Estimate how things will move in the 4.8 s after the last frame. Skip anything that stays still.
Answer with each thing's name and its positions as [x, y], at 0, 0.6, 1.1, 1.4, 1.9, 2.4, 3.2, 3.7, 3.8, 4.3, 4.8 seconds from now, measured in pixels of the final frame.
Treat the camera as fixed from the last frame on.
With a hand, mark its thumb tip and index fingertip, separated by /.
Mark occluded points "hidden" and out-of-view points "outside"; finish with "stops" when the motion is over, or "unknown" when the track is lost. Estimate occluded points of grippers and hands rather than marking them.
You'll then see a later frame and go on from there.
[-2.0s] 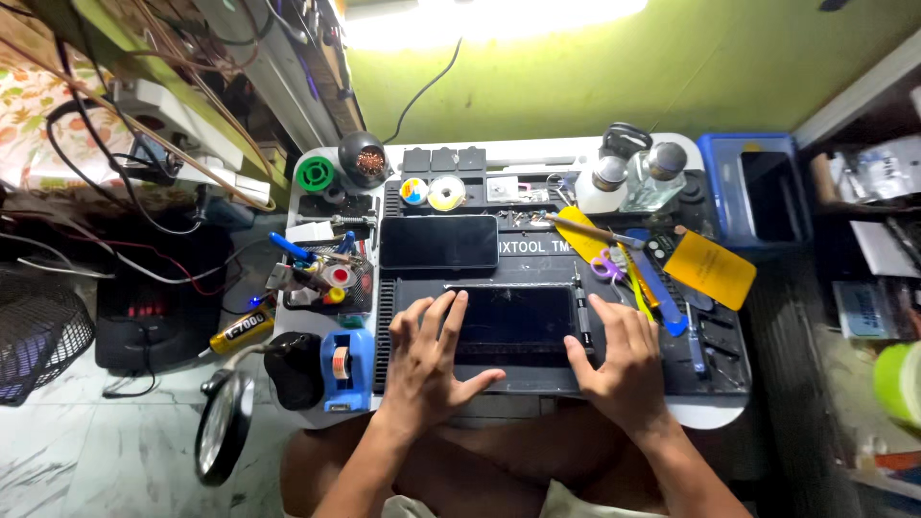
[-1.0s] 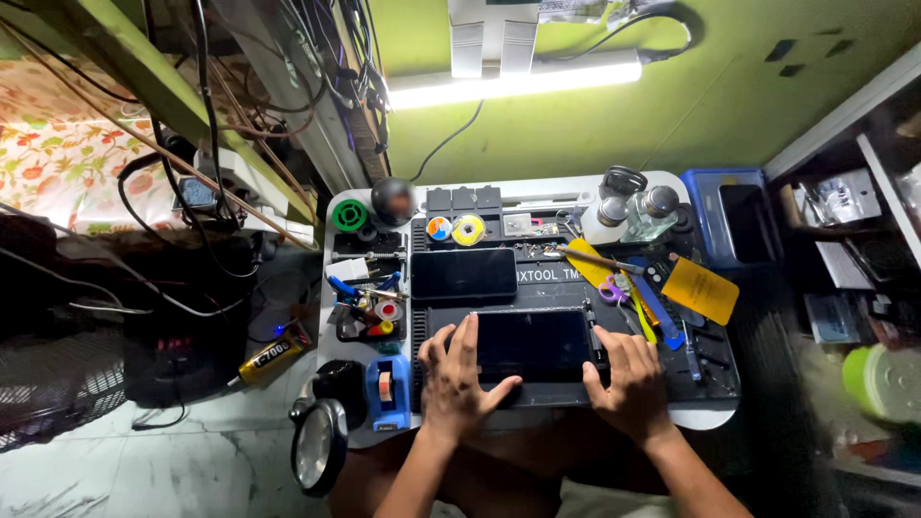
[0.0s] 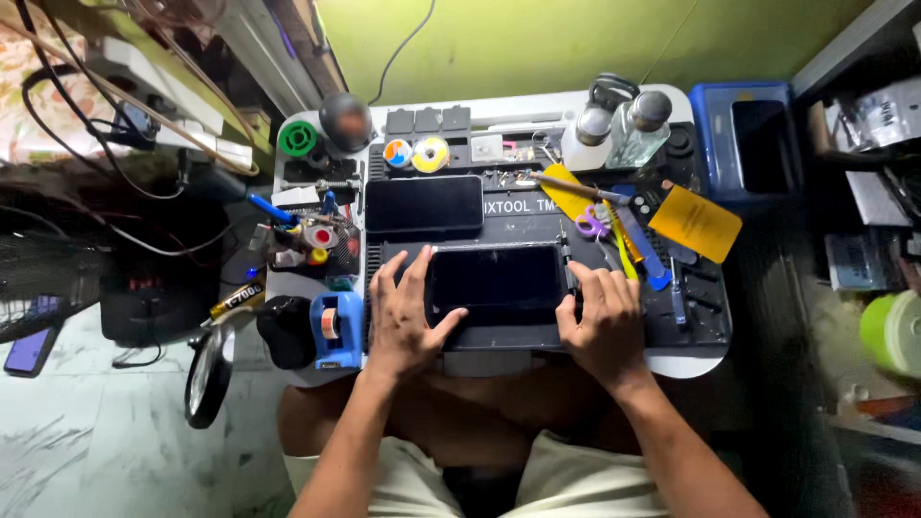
dark smartphone with grey back: [494, 279] [535, 292] [528, 311] [515, 303] [527, 312] [530, 314] [532, 319] [530, 334] [531, 343] [537, 341] [526, 321]
left hand: [465, 310]/[426, 245] [513, 324]/[486, 271] [507, 342]/[480, 295] [485, 326]/[465, 280] [502, 334]/[485, 290] [500, 341]/[489, 296] [505, 340]/[495, 290] [493, 349]/[503, 304] [496, 349]/[505, 320] [491, 348]/[495, 350] [481, 330]/[490, 324]
right hand: [572, 294]/[571, 261] [602, 312]/[599, 283] [577, 328]/[577, 301] [569, 327]/[568, 300] [576, 337]/[579, 311] [579, 344]/[585, 314] [567, 343]/[580, 303] [575, 353]/[566, 301] [574, 352]/[563, 321] [569, 359]/[570, 356] [568, 341]/[555, 331]

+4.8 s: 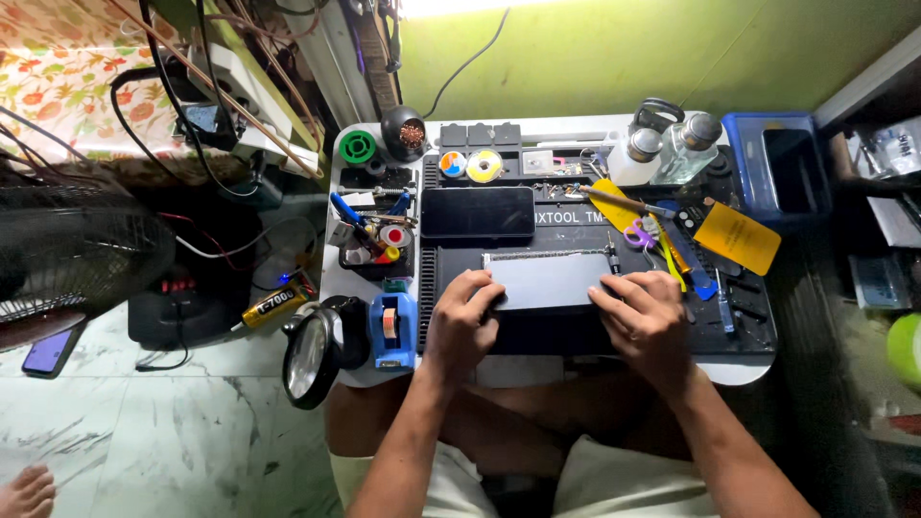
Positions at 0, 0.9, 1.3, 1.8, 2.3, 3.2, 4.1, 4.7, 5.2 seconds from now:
dark smartphone with grey back: [547, 283] [555, 281] [553, 283] [557, 286] [573, 284] [542, 297] [521, 299] [515, 276] [519, 275]
black patterned flat box with round logo: [557, 269] [557, 269] [557, 269] [557, 269] [557, 269] [557, 269] [574, 278] [571, 283] [546, 271]
left hand: [489, 303]/[500, 292] [513, 321]/[495, 250] [515, 322]/[502, 265] [520, 309]/[507, 270] [522, 290]/[515, 273] [506, 281]/[520, 271] [527, 288]/[517, 256] [521, 267]/[536, 254] [534, 275]/[546, 247]
right hand: [604, 305]/[587, 291] [595, 319]/[595, 270] [598, 322]/[597, 269] [605, 299]/[599, 277] [620, 305]/[626, 284] [583, 387]/[584, 369] [606, 303]/[621, 296] [637, 299]/[631, 294] [618, 258]/[620, 246]

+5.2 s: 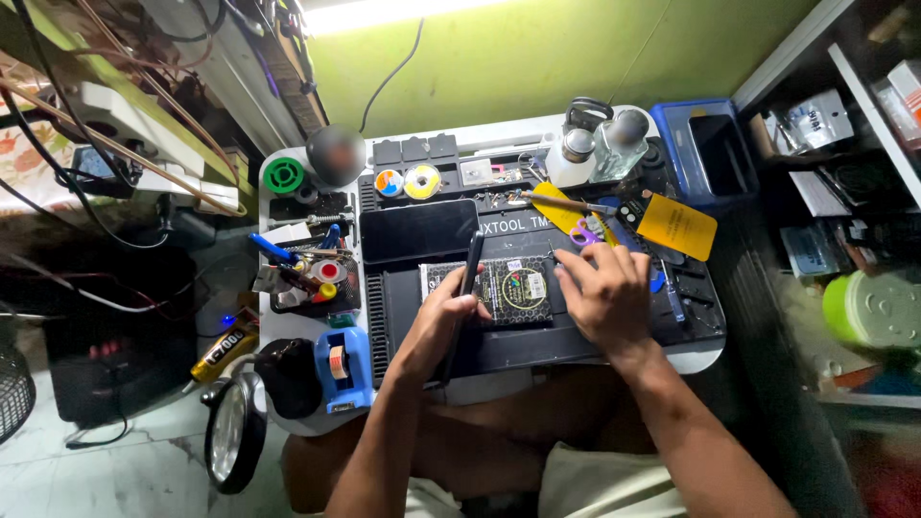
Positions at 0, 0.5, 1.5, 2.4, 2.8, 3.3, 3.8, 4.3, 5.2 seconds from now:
dark smartphone with grey back: [463, 299] [468, 317] [433, 308] [465, 301] [477, 299] [478, 301] stops
black patterned flat box with round logo: [489, 292] [487, 298] [487, 297] [507, 314] [492, 317] stops
left hand: [476, 299]/[488, 264] [477, 320]/[497, 289] [438, 315]/[446, 261] [470, 292]/[458, 246] [502, 303]/[468, 244] [498, 303]/[463, 244] [502, 309]/[467, 245] stops
right hand: [562, 267]/[562, 255] [558, 257]/[560, 257] [569, 256]/[569, 252] [550, 292]/[545, 285] [518, 279]/[523, 263] [497, 255]/[491, 253] [497, 250]/[489, 254] [488, 256]/[481, 254] [495, 265]/[489, 273]

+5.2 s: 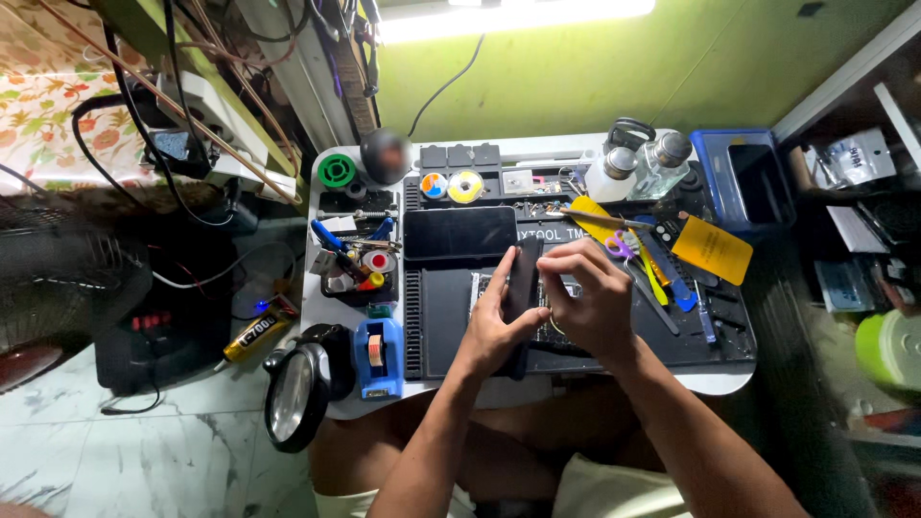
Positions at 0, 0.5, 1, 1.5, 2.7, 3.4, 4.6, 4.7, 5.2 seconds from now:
dark smartphone with grey back: [521, 307] [522, 304] [524, 305] [534, 306] [547, 308] stops
left hand: [546, 311]/[512, 245] [548, 312]/[514, 245] [549, 313]/[514, 246] [565, 327]/[523, 247] [581, 330]/[522, 246] [575, 328]/[519, 247] stops
right hand: [542, 265]/[537, 272] [562, 310]/[556, 309] [555, 293]/[550, 288] [560, 262]/[564, 246] [577, 267]/[577, 251] [597, 255]/[591, 237] [571, 265]/[598, 235] [572, 266]/[598, 238] [576, 271]/[590, 239]

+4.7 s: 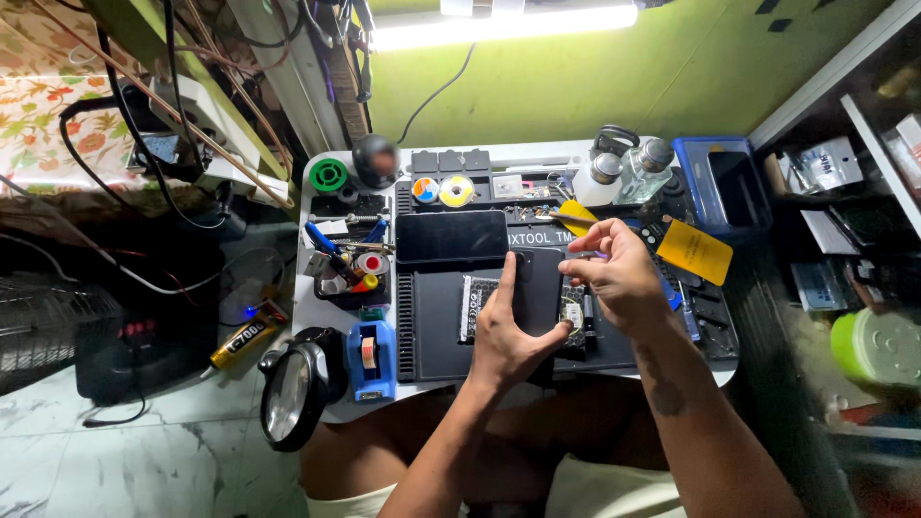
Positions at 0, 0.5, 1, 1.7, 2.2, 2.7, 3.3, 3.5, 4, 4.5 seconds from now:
dark smartphone with grey back: [537, 309] [536, 308] [530, 309] [538, 308] [536, 308] [499, 304] [499, 301] [501, 304] [493, 305] [477, 303]
left hand: [568, 326]/[507, 249] [565, 328]/[508, 248] [563, 323]/[506, 250] [568, 325]/[512, 247] [565, 326]/[511, 247] [530, 305]/[481, 246] [528, 296]/[479, 249] [530, 304]/[481, 251] [517, 309]/[481, 257] [468, 294]/[513, 296]
right hand: [562, 269]/[587, 241] [566, 273]/[580, 242] [562, 257]/[563, 257] [570, 265]/[577, 279] [585, 265]/[588, 280] [581, 273]/[585, 282] [575, 265]/[576, 260] [560, 300]/[567, 279] [551, 344]/[545, 304] [601, 307]/[584, 294]

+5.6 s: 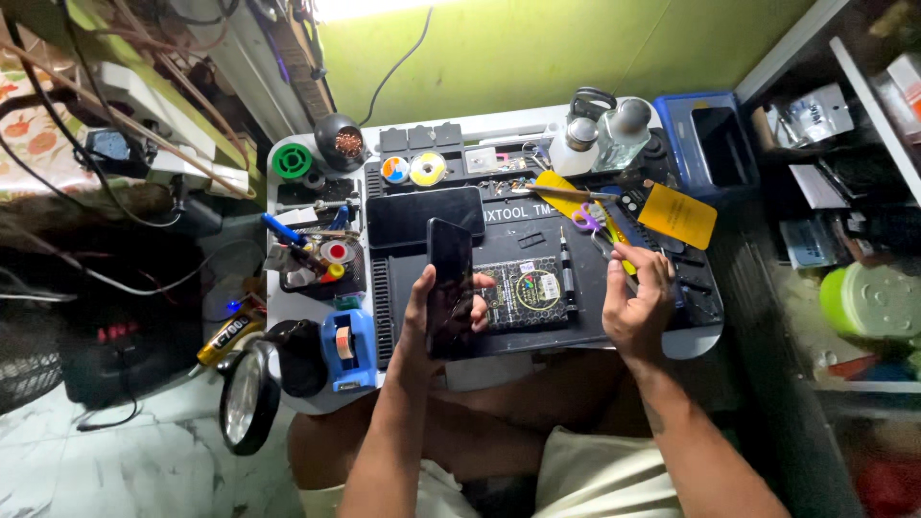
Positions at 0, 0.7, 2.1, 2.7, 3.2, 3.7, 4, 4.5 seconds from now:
blue plastic opening pick: [653, 269] [653, 269] [673, 248] [651, 257] [651, 257] hidden hidden hidden
right hand: [614, 262]/[612, 246] [682, 241]/[682, 235] [681, 255]/[684, 251] [680, 240]/[675, 228] [622, 203]/[619, 192] [609, 207]/[613, 191] [610, 203]/[613, 190] [610, 188]/[614, 184]

